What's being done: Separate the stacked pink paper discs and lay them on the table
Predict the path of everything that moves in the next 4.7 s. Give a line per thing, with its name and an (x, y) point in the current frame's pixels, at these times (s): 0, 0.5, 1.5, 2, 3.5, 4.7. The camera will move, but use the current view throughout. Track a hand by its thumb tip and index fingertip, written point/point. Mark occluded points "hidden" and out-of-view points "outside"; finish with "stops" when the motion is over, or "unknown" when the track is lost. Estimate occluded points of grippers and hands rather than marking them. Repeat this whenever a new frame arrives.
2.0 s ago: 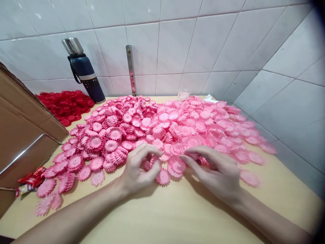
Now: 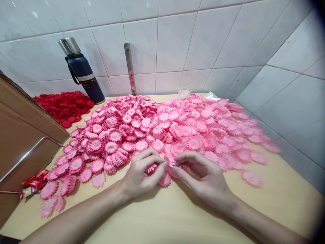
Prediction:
stack of pink paper discs: (151, 168) (144, 159) (154, 170) (149, 167) (154, 162) (174, 169)
left hand: (164, 163)/(169, 166) (158, 153)/(159, 148) (166, 166)/(171, 166) (161, 162)/(164, 166) (169, 165)/(166, 153) (170, 174)/(176, 160)
right hand: (174, 169)/(175, 163) (180, 159)/(189, 155) (175, 171)/(175, 164) (181, 164)/(185, 161) (179, 169)/(182, 165) (177, 167)/(183, 167)

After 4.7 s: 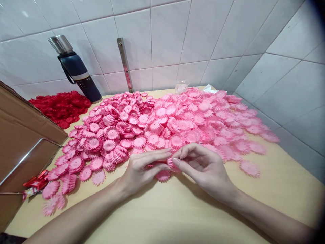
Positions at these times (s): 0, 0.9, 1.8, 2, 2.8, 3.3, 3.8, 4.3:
left hand: (168, 168)/(173, 154) (169, 171)/(173, 153) (167, 168)/(174, 156) (168, 168)/(173, 158) (170, 172)/(174, 166) (166, 168)/(165, 152) (167, 172)/(166, 157) (171, 171)/(168, 166)
right hand: (173, 161)/(180, 161) (175, 158)/(179, 158) (176, 159)/(178, 157) (175, 158)/(179, 157) (174, 162)/(179, 161) (174, 162)/(177, 160) (175, 160)/(178, 157) (172, 168)/(178, 163)

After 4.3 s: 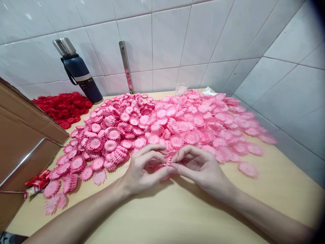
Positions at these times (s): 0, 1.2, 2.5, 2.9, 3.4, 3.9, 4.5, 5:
stack of pink paper discs: (170, 160) (154, 145) (170, 159) (170, 161) stops
left hand: (171, 170)/(168, 166) (146, 142)/(148, 147) (168, 163)/(169, 164) (167, 162)/(168, 166) (166, 160)/(169, 165) (167, 162)/(168, 167) (169, 165)/(168, 166) (170, 166)/(170, 166)
right hand: (172, 167)/(178, 163) (185, 152)/(186, 148) (172, 167)/(168, 169) (173, 169)/(169, 171) stops

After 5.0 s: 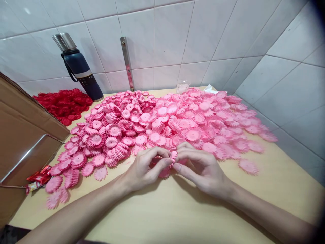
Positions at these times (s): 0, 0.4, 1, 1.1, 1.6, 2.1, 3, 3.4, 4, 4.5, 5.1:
stack of pink paper discs: (173, 158) (173, 157) (172, 157) (173, 156) (167, 157) (173, 158) (155, 142) (162, 146) hidden hidden hidden
left hand: (171, 162)/(171, 162) (170, 161)/(170, 162) (174, 167)/(172, 164) (170, 162)/(171, 162) (162, 151)/(163, 158) (170, 163)/(172, 164) (149, 139)/(150, 142) (155, 144)/(158, 145) (169, 160)/(170, 158) (167, 159)/(170, 159) (166, 159)/(171, 160)
right hand: (174, 166)/(170, 166) (174, 168)/(170, 170) (174, 166)/(172, 170) (176, 164)/(174, 169) (185, 161)/(189, 168) (170, 164)/(176, 166) (185, 153)/(193, 160) (175, 160)/(180, 160) (174, 163)/(171, 164) (174, 163)/(170, 166) (174, 161)/(171, 167)

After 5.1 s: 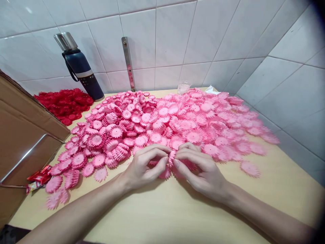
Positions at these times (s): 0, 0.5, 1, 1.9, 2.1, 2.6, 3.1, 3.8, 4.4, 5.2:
second stack of pink paper discs: (172, 158) (171, 158) (172, 157) (173, 156) (171, 154) (162, 152) (170, 152) (174, 156) stops
left hand: (167, 160)/(172, 161) (169, 160)/(172, 161) (168, 158)/(173, 160) (170, 161)/(174, 161) (163, 153)/(166, 155) (152, 144)/(153, 146) (163, 155)/(166, 153) (169, 161)/(174, 159) (170, 162)/(176, 159) (169, 164)/(179, 160)
right hand: (176, 163)/(172, 168) (175, 163)/(172, 168) (175, 162)/(171, 164) (176, 163)/(174, 167) (180, 160)/(177, 165) (190, 165)/(190, 172) (177, 166)/(172, 164) (176, 164)/(170, 164) (177, 163)/(172, 163) (178, 160)/(171, 162)

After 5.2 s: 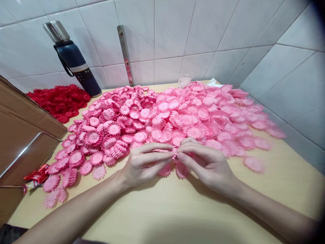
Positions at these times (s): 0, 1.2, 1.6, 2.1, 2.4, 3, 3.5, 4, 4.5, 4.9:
second stack of pink paper discs: (174, 155) (174, 155) (174, 155) (173, 154) (173, 154) (174, 154) (174, 154) (171, 159) (148, 140) (165, 146)
left hand: (169, 161)/(180, 157) (171, 163)/(177, 161) (171, 163)/(178, 160) (170, 163)/(177, 159) (169, 163)/(177, 160) (169, 164)/(178, 162) (170, 164)/(177, 162) (168, 162)/(173, 168) (147, 135)/(149, 140) (159, 144)/(161, 147)
right hand: (179, 157)/(171, 159) (177, 159)/(174, 166) (178, 159)/(174, 163) (177, 160)/(174, 162) (177, 160)/(174, 162) (178, 160)/(173, 163) (178, 159)/(176, 165) (174, 167)/(172, 173) (201, 134)/(201, 137) (182, 160)/(179, 164)

